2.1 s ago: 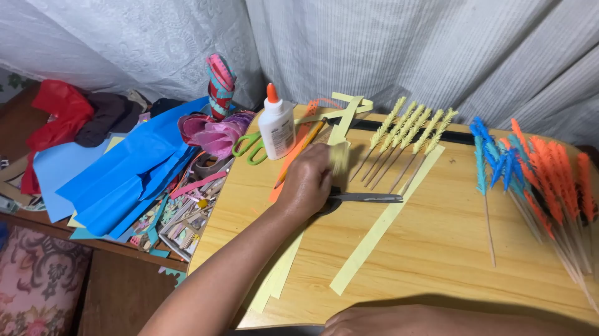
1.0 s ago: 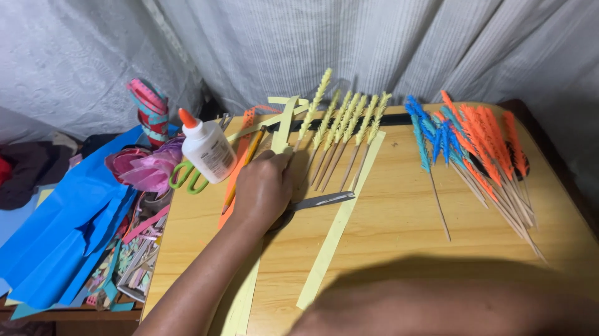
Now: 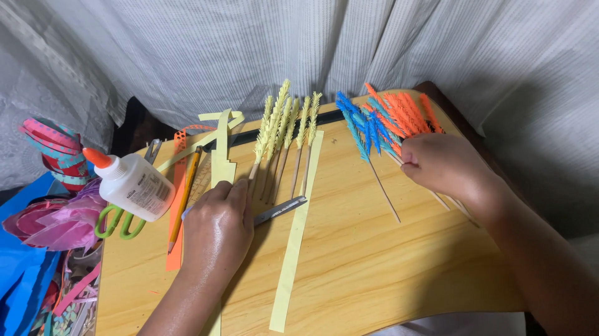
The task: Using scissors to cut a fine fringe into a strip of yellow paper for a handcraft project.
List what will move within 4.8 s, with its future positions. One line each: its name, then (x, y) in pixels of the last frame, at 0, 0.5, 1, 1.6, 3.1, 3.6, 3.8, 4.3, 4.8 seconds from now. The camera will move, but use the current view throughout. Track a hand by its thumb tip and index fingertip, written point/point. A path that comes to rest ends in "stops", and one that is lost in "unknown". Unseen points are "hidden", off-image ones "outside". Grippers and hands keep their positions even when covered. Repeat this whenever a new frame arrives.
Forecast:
yellow paper flower stalk: (274, 119) (272, 120) (274, 119) (265, 120) (266, 122) (271, 123) (300, 137) (346, 164) (346, 161)
blue paper flower stalk: (360, 121) (362, 124) (360, 123) (362, 159) (385, 76) (362, 134) stops
left hand: (242, 196)/(242, 185) (243, 196)/(243, 186) (244, 197)/(244, 187) (236, 200)/(234, 205) (230, 211)/(236, 204) (233, 212)/(240, 203) (239, 211)/(255, 190) (254, 211)/(278, 200) (256, 212)/(280, 198)
right hand: (409, 162)/(419, 168) (400, 163)/(403, 166) (397, 165)/(401, 159) (392, 150)/(391, 148) (413, 145)/(417, 149) (406, 170)/(410, 164) (397, 154)/(398, 146) (398, 165)/(395, 129) (400, 164)/(398, 132)

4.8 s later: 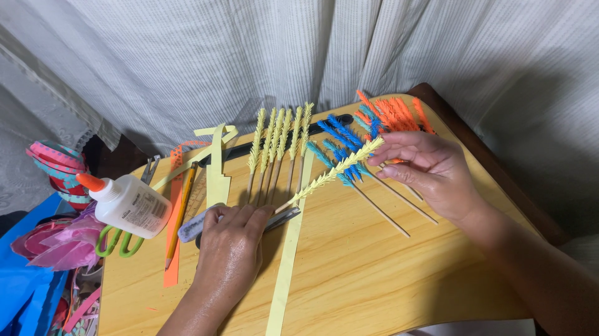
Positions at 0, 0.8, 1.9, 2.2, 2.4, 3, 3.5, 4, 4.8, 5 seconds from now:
yellow paper flower stalk: (333, 173) (324, 212) (239, 147) (242, 152) (242, 153) (239, 158) stops
black-handled scissors: (274, 221) (274, 221) (274, 221) (274, 221) (274, 221) (274, 221) (274, 221) (274, 221) (238, 242) (239, 247)
yellow paper strip: (290, 243) (290, 243) (290, 243) (290, 243) (290, 243) (290, 243) (290, 243) (296, 258) (293, 251) (295, 250)
left hand: (248, 225)/(271, 211) (246, 212)/(258, 207) (221, 198)/(222, 191) (227, 199)/(224, 203) (229, 198)/(226, 201) (240, 209)/(239, 214) (273, 221)/(263, 208) (226, 226)/(228, 223) (219, 249)/(231, 232) (235, 253)/(230, 237)
right hand: (387, 173)/(383, 142) (377, 228)/(382, 197) (351, 210)/(347, 205) (359, 204)/(349, 204) (362, 201)/(351, 200) (355, 195)/(357, 195) outside/(262, 334) outside (279, 310)/(270, 303) (276, 308)/(272, 303)

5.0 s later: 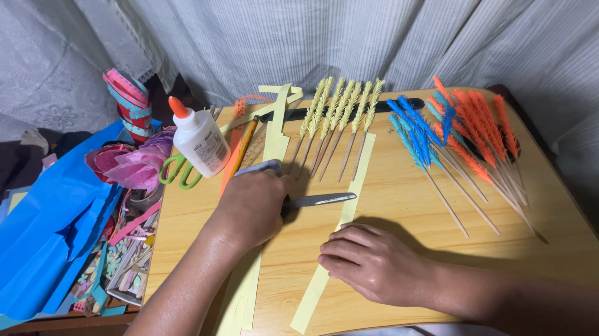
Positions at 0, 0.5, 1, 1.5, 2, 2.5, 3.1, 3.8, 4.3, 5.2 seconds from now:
black-handled scissors: (299, 202) (303, 168) (287, 147) (311, 153) (303, 165) (256, 156) (244, 137) (273, 138) (285, 136) (278, 120)
yellow paper strip: (345, 220) (340, 235) (352, 227) (351, 241) (352, 217) (374, 214) (382, 242) (375, 220) (386, 212) (409, 150)
left hand: (287, 209)/(283, 194) (281, 187)/(287, 168) (301, 173)/(293, 149) (332, 191)/(313, 168) (330, 178)/(305, 156) (297, 158)/(272, 142) (302, 159)/(276, 145) (307, 167)/(285, 152) (317, 169)/(295, 155) (315, 160)/(289, 147)
right hand: (330, 267)/(325, 261) (328, 322)/(315, 313) (351, 226)/(344, 243) (341, 236)/(325, 231) (354, 234)/(347, 257) (372, 174)/(365, 152) (320, 184)/(309, 188) (317, 200)/(312, 167) (373, 160)/(312, 177) (326, 164)/(323, 164)

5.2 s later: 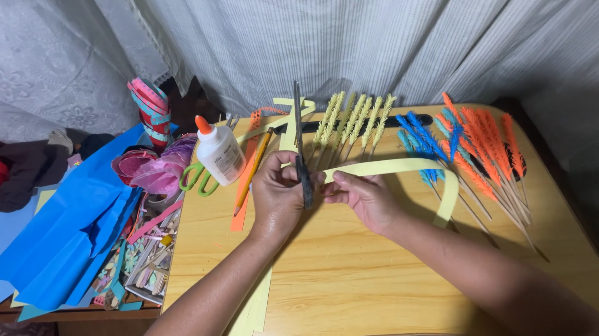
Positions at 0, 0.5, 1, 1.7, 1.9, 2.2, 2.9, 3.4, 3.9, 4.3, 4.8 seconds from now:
black-handled scissors: (300, 152) (325, 166) (347, 174) (299, 151) (289, 151) (289, 149) (304, 154) (302, 152) (301, 153) (305, 153) (308, 160)
yellow paper strip: (416, 164) (426, 155) (437, 155) (415, 168) (409, 162) (407, 164) (424, 202) (425, 196) (424, 190) (424, 194) (427, 203)
left hand: (327, 175)/(303, 162) (350, 189)/(330, 169) (363, 208)/(346, 182) (330, 179)/(313, 155) (323, 174)/(306, 154) (313, 173)/(301, 155) (339, 197)/(330, 170) (331, 190)/(322, 167) (329, 188)/(319, 166) (334, 188)/(321, 165) (334, 186)/(319, 164)
right hand: (336, 177)/(334, 176) (356, 153)/(357, 148) (361, 148)/(366, 143) (331, 183)/(334, 170) (340, 182)/(332, 190) (327, 194)/(323, 205) (322, 188)/(320, 198) (318, 202)/(316, 184) (328, 196)/(325, 153) (330, 200)/(329, 173) (348, 169)/(346, 176)

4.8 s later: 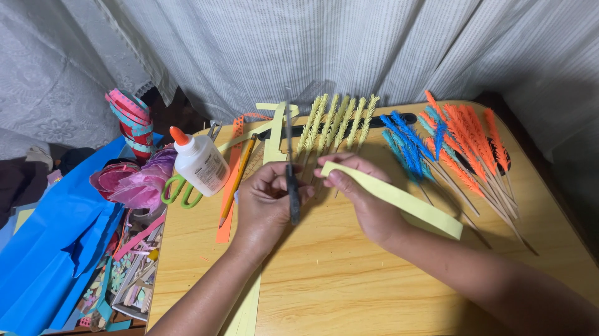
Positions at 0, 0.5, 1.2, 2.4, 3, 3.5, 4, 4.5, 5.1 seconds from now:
black-handled scissors: (290, 166) (329, 178) (330, 182) stops
yellow paper strip: (412, 204) (429, 174) (423, 168) (424, 174) (424, 175) (425, 176) (424, 174) stops
left hand: (318, 191)/(301, 169) (339, 213)/(330, 184) (343, 213)/(327, 178) (340, 215)/(330, 181) (337, 214)/(332, 183) (338, 216)/(329, 176) (340, 216)/(334, 184) (338, 217)/(328, 178) (338, 219)/(328, 179)
right hand: (330, 174)/(329, 180) (352, 145)/(357, 145) (347, 151)/(353, 147) (352, 155)/(356, 153) (353, 153)/(358, 153) (351, 155)/(355, 152) (352, 155)/(356, 153) (355, 157)/(355, 152) (357, 157)/(359, 153)

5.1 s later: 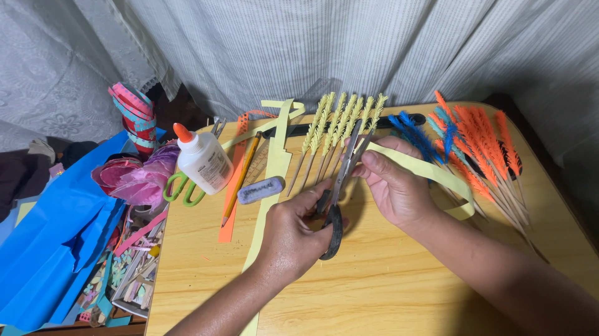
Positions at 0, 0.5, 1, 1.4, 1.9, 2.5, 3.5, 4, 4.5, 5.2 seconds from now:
right hand: (367, 158)/(369, 154) (359, 161)/(357, 152) (358, 160)/(361, 154) (359, 160)/(362, 153) (358, 158)/(356, 147) stops

